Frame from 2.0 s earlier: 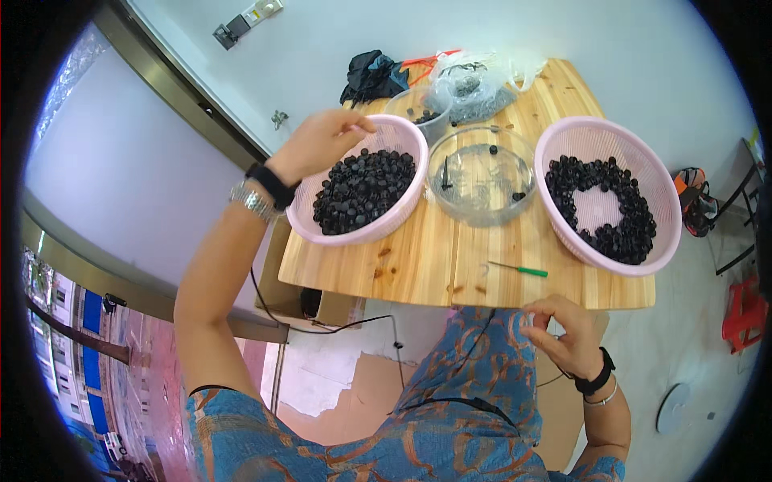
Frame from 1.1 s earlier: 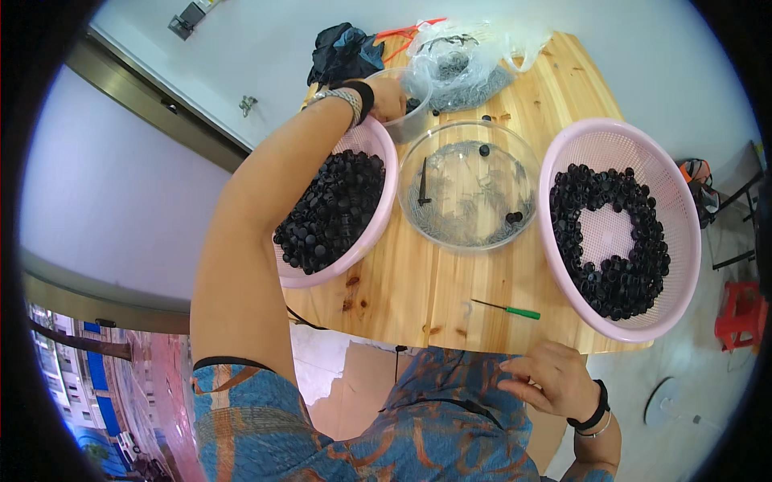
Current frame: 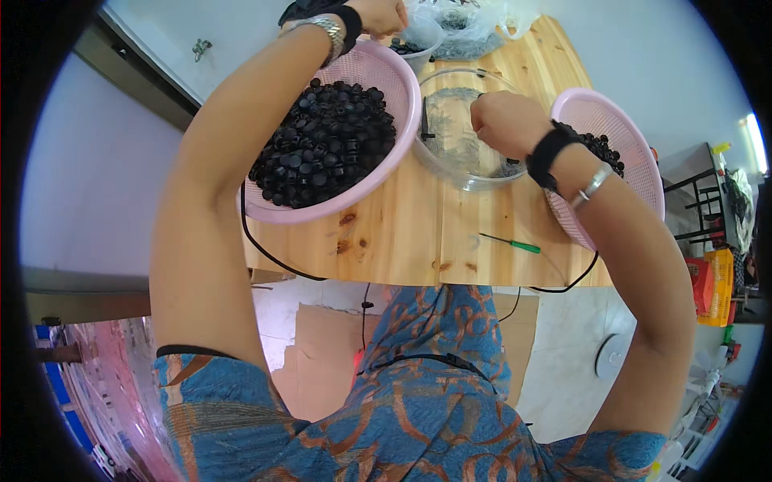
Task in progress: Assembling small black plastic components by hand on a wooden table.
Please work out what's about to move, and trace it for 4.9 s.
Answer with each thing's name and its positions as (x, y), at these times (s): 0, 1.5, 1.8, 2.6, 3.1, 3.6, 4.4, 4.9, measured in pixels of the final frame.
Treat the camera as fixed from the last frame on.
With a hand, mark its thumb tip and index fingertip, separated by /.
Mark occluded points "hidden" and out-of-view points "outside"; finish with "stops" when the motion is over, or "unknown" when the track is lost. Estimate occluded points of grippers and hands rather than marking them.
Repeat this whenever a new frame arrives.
small black plastic insert: hidden (409, 250) (450, 279) (495, 303) (485, 306) (478, 309) (497, 283) (500, 312)
tiny silver metal clip: hidden (448, 254) (459, 288) (507, 317) (488, 304) (480, 309) (501, 281) (503, 309)
round black plastic cap: hidden hidden hidden hidden hidden hidden (509, 300) (499, 319)
left hand: (385, 30)/(389, 27) (398, 260)/(407, 238) (438, 288)/(446, 265) (484, 309)/(495, 290) (474, 308)/(482, 292) (467, 312)/(474, 299) (484, 290)/(495, 270) (483, 315)/(500, 299)
right hand: (482, 126)/(482, 125) (461, 264)/(455, 251) (472, 293)/(472, 283) (517, 327)/(524, 316) (607, 205)/(609, 201) (573, 161)/(567, 151) (514, 312)/(520, 295) (517, 313)/(517, 291)

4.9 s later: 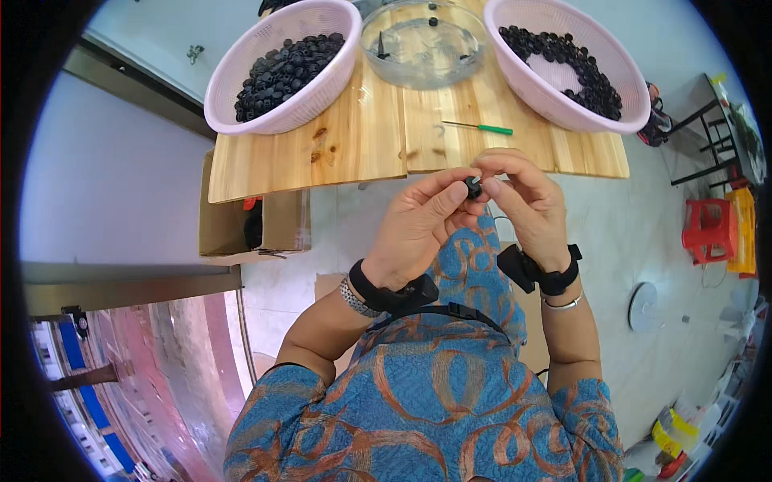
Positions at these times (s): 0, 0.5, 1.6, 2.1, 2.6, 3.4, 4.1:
small black plastic insert: (473, 184) (483, 210) (501, 193) (506, 199) (521, 198) (558, 199) (538, 206)
tiny silver metal clip: (475, 181) (486, 206) (501, 191) (503, 199) (519, 196) (556, 200) (537, 205)
round black plastic cap: (474, 194) (481, 219) (453, 178) (461, 185) (466, 191) (470, 199) (477, 203)
left hand: (453, 188)/(472, 174) (464, 207)/(482, 198) (432, 177)/(453, 169) (446, 189)/(462, 172) (453, 196)/(468, 178) (460, 207)/(472, 187) (474, 218)/(479, 186)
right hand: (492, 184)/(486, 157) (498, 215)/(489, 201) (511, 198)/(509, 183) (513, 209)/(507, 186) (528, 212)/(520, 185) (562, 212)/(561, 185) (539, 217)/(541, 196)

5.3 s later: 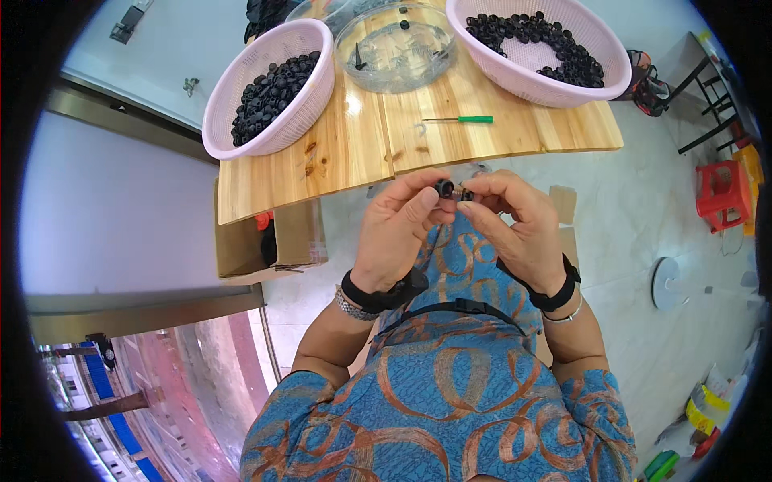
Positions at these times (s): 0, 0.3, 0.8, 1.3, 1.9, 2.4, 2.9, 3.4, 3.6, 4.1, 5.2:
small black plastic insert: (467, 195) (460, 191) (454, 191) (455, 196) (458, 201) (464, 216) (461, 234) (462, 238) (463, 244) (377, 154) hidden
round black plastic cap: (444, 188) (437, 183) (440, 188) (446, 192) (448, 200) (458, 216) (458, 236) (459, 240) (461, 245) (375, 156) hidden
left hand: (428, 194)/(441, 174) (421, 187)/(436, 172) (427, 193)/(436, 174) (436, 202)/(438, 180) (439, 210)/(440, 189) (446, 227)/(449, 206) (448, 242)/(457, 227) (448, 243)/(455, 227) (449, 246)/(454, 228) (358, 158)/(370, 139) (327, 35)/(330, 28)
right hand: (470, 207)/(471, 187) (462, 204)/(466, 185) (463, 205)/(467, 189) (465, 210)/(472, 193) (464, 214)/(472, 200) (474, 227)/(486, 213) (467, 249)/(484, 223) (465, 263)/(479, 233) (463, 266)/(476, 237) (480, 238)/(470, 192) (466, 168)/(468, 153)

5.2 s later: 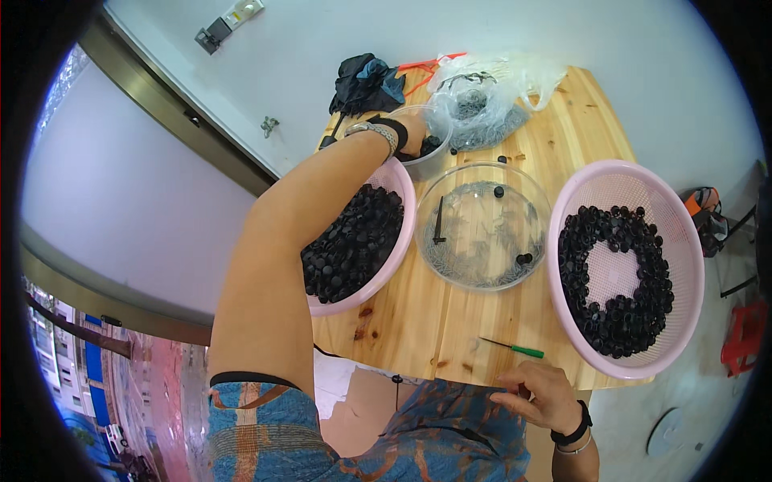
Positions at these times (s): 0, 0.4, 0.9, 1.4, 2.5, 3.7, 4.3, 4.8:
small black plastic insert: hidden hidden (472, 269) (434, 387) (435, 395) (409, 347) (437, 379) (467, 394)
tiny silver metal clip: hidden hidden hidden hidden hidden hidden (435, 385) (471, 393)
left hand: (412, 153)/(417, 142) (417, 141)/(416, 136) (463, 278)/(491, 265) (424, 385)/(449, 369) (425, 401)/(435, 389) (398, 354)/(410, 341) (422, 385)/(436, 370) (453, 400)/(466, 386)
right hand: (496, 399)/(505, 384) (498, 394)/(510, 381) (504, 355)/(525, 327) (441, 403)/(433, 384) (525, 220)/(528, 205) (447, 264)/(449, 261) (447, 395)/(446, 384) (483, 420)/(484, 397)

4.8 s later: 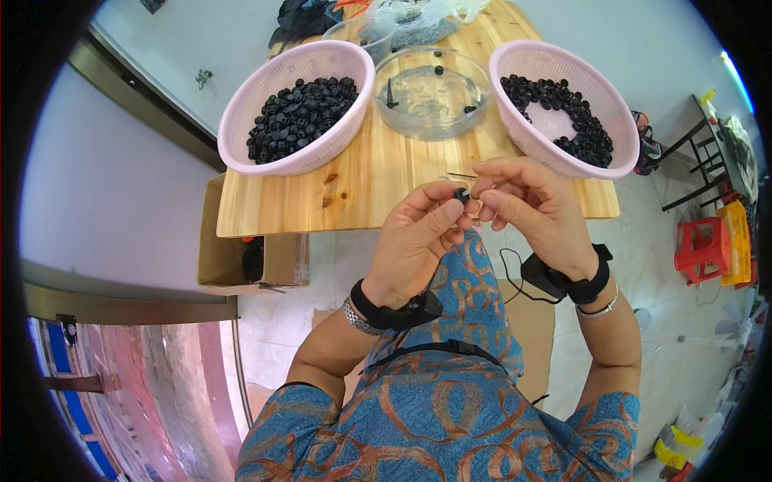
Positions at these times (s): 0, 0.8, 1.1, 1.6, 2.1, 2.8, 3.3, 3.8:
small black plastic insert: (462, 195) (482, 219) (476, 216) (464, 217) (463, 222) (464, 214) (463, 196) (473, 258)
tiny silver metal clip: (466, 193) (485, 218) (479, 215) (466, 216) (465, 220) (467, 213) (464, 193) (473, 256)
round black plastic cap: hidden hidden hidden hidden hidden hidden (468, 213) (465, 272)
left hand: (450, 205)/(458, 189) (473, 225)/(480, 215) (468, 222)/(475, 213) (456, 222)/(462, 213) (456, 227)/(462, 217) (455, 221)/(461, 209) (453, 206)/(462, 191) (457, 252)/(476, 246)
right hand: (491, 201)/(482, 177) (576, 136)/(578, 133) (558, 149)/(554, 144) (589, 125)/(587, 120) (554, 120)/(548, 115) (545, 122)/(541, 112) (477, 229)/(482, 205) (493, 266)/(483, 251)

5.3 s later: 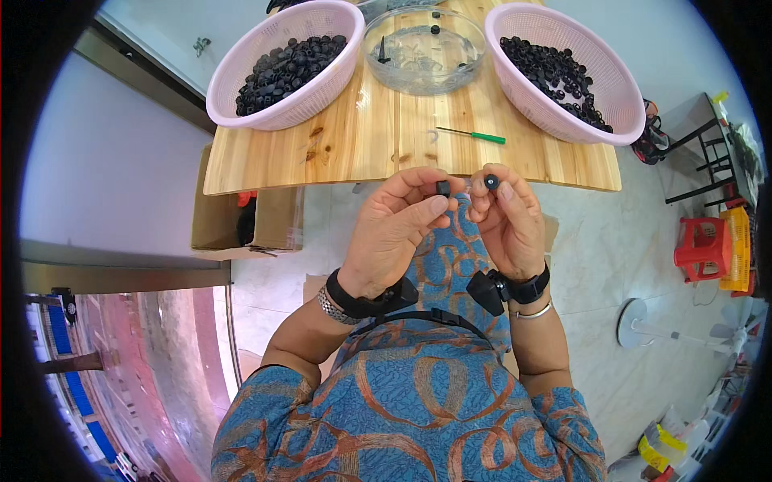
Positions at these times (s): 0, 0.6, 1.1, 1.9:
small black plastic insert: (491, 182) (488, 185) (455, 191) (430, 193)
tiny silver metal clip: (491, 183) (485, 183) (464, 185) (425, 190)
round black plastic cap: hidden (433, 183) (425, 180) (412, 189)
right hand: (506, 190)/(490, 167) (493, 195)/(482, 174) (458, 205)/(455, 181) (441, 210)/(444, 187)

